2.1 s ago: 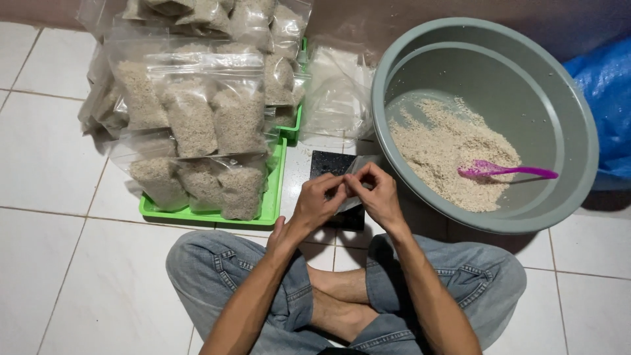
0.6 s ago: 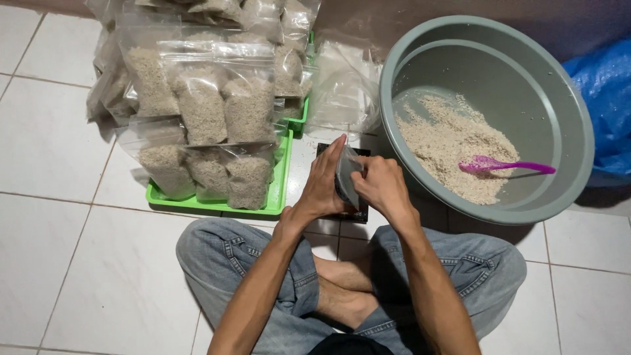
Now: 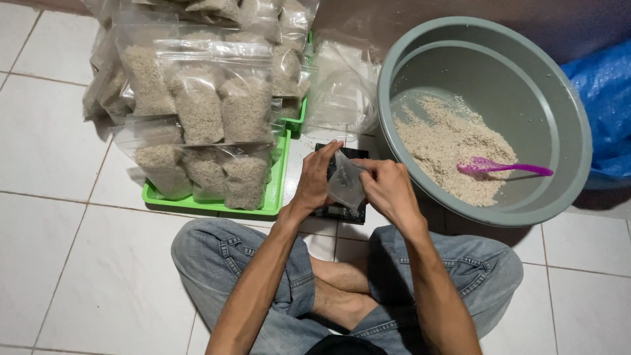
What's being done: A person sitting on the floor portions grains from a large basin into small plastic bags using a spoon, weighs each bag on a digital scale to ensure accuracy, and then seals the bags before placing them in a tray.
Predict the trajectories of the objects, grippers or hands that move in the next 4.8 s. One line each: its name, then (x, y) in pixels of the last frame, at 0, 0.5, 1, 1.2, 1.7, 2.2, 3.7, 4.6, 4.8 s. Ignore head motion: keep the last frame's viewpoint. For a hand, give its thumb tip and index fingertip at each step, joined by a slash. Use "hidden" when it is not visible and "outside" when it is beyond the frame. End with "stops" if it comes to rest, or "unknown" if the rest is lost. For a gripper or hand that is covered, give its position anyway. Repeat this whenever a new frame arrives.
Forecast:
clear plastic zip bag: (346, 181) (347, 182) (349, 183) (347, 186) (357, 177) (354, 189) (363, 185) (359, 191) (361, 193)
left hand: (358, 193)/(342, 142) (348, 185)/(340, 150) (347, 194)/(339, 150) (336, 181)/(336, 159) (359, 195)/(348, 144) (326, 153)/(337, 158) (339, 191)/(335, 139) (371, 219)/(368, 167) (373, 219)/(371, 167)
right hand: (368, 175)/(352, 166) (375, 181)/(355, 165) (376, 182)/(358, 164) (377, 187)/(358, 173) (392, 188)/(376, 172) (379, 204)/(368, 188) (379, 188)/(368, 172) (334, 214)/(343, 159) (330, 210)/(339, 156)

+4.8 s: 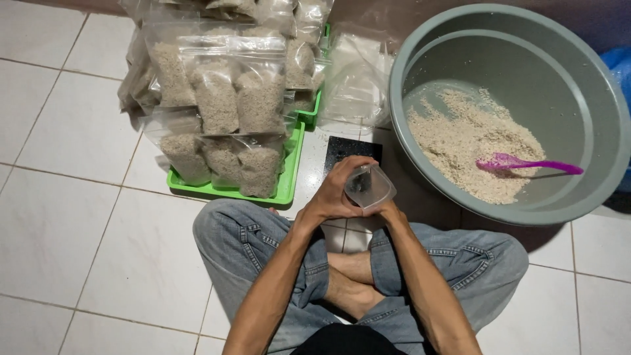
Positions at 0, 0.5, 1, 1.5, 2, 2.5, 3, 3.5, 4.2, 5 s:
clear plastic zip bag: (368, 187) (369, 186) (370, 185) (388, 150) (474, 144) (472, 141) (476, 138) (480, 141) (470, 146) (476, 142)
purple plastic spoon: (521, 164) (521, 164) (521, 164) (521, 164) (510, 165) (563, 136) (521, 170) (555, 139) (516, 136) (523, 170)
left hand: (377, 213)/(376, 161) (383, 217)/(377, 157) (384, 209)/(379, 160) (423, 177)/(405, 114) (485, 168)/(479, 119) (482, 168)/(473, 115) (489, 167)/(475, 109) (490, 170)/(477, 109) (478, 165)/(468, 111) (478, 166)/(471, 115)
right hand: (339, 204)/(348, 151) (340, 205)/(351, 155) (341, 204)/(355, 157) (365, 191)/(389, 142) (526, 165)/(524, 150) (578, 148)/(577, 154) (533, 170)/(532, 180) (572, 147)/(562, 156) (531, 144)/(534, 145) (539, 174)/(542, 185)

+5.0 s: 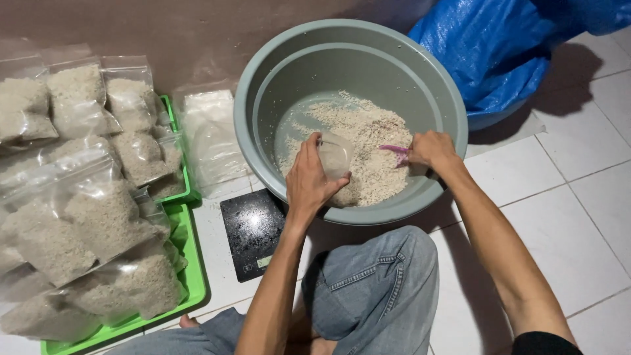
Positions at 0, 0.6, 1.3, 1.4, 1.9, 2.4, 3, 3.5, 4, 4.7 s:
purple plastic spoon: (400, 152) (396, 133) (362, 140) (362, 140) (378, 127) (407, 137) (380, 150) (388, 130) (362, 145) (361, 147)
right hand: (413, 149)/(421, 157) (413, 137)/(410, 136) (380, 146)/(377, 146) (379, 144)/(378, 145) (402, 133)/(400, 129) (428, 136)/(429, 144) (392, 153)/(390, 151) (410, 139)/(406, 133) (380, 152)/(377, 150) (386, 154)/(381, 152)

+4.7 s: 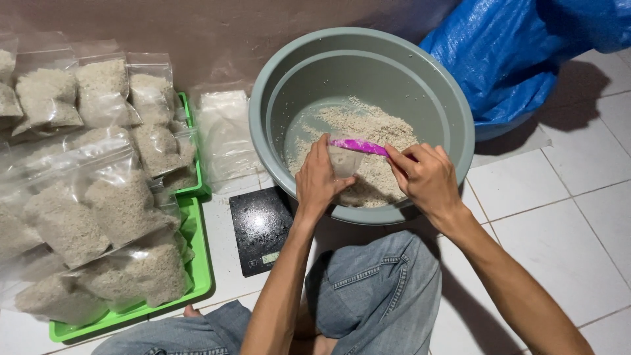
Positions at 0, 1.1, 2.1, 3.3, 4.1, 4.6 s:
purple plastic spoon: (369, 148) (402, 171) (381, 141) (373, 143) (412, 156) (399, 171)
right hand: (393, 156)/(388, 154) (414, 168)/(418, 173) (397, 149)/(394, 142) (397, 151)/(394, 147) (431, 158)/(433, 159) (409, 170)/(411, 172)

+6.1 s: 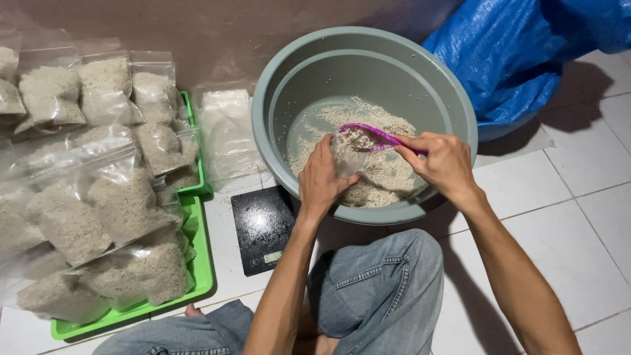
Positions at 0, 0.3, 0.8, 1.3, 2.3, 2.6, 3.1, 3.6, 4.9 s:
purple plastic spoon: (382, 139) (382, 137) (403, 115) (403, 164) (406, 135) (389, 141) (381, 145) (392, 139) (401, 132)
right hand: (401, 148)/(398, 141) (402, 147)/(399, 141) (418, 129)/(418, 125) (421, 159)/(425, 165) (416, 143)/(414, 136) (401, 149)/(398, 142) (401, 149)/(397, 148) (408, 143)/(405, 140) (419, 145)/(415, 138)

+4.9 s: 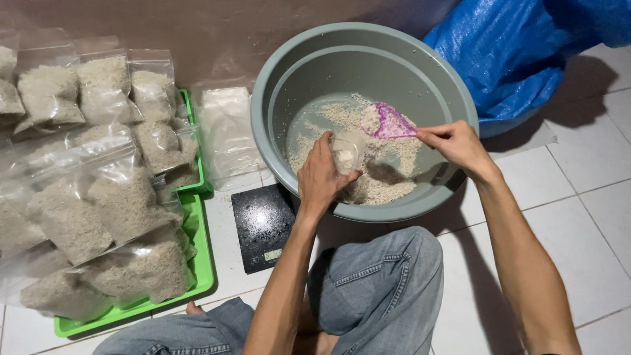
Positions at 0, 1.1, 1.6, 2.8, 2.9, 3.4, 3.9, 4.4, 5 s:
clear plastic zip bag: (347, 154) (353, 155) (331, 149) (331, 157) (332, 155) (310, 135) (240, 209) (251, 214) (263, 207)
purple plastic spoon: (398, 126) (398, 162) stops
left hand: (361, 173)/(331, 133) (353, 181)/(335, 131) (297, 156)/(285, 136) (300, 155)/(292, 135) (300, 156)/(292, 135) (301, 148)/(277, 119) (222, 208)/(221, 206) (234, 219)/(233, 214) (238, 224)/(236, 211)
right hand: (420, 140)/(416, 132) (360, 171)/(361, 154) (358, 134)/(355, 139) (364, 144)/(357, 148) (367, 137)/(359, 142) (344, 111)/(342, 120) (275, 182)/(265, 190) (276, 196)/(272, 201) (294, 204)/(299, 175)

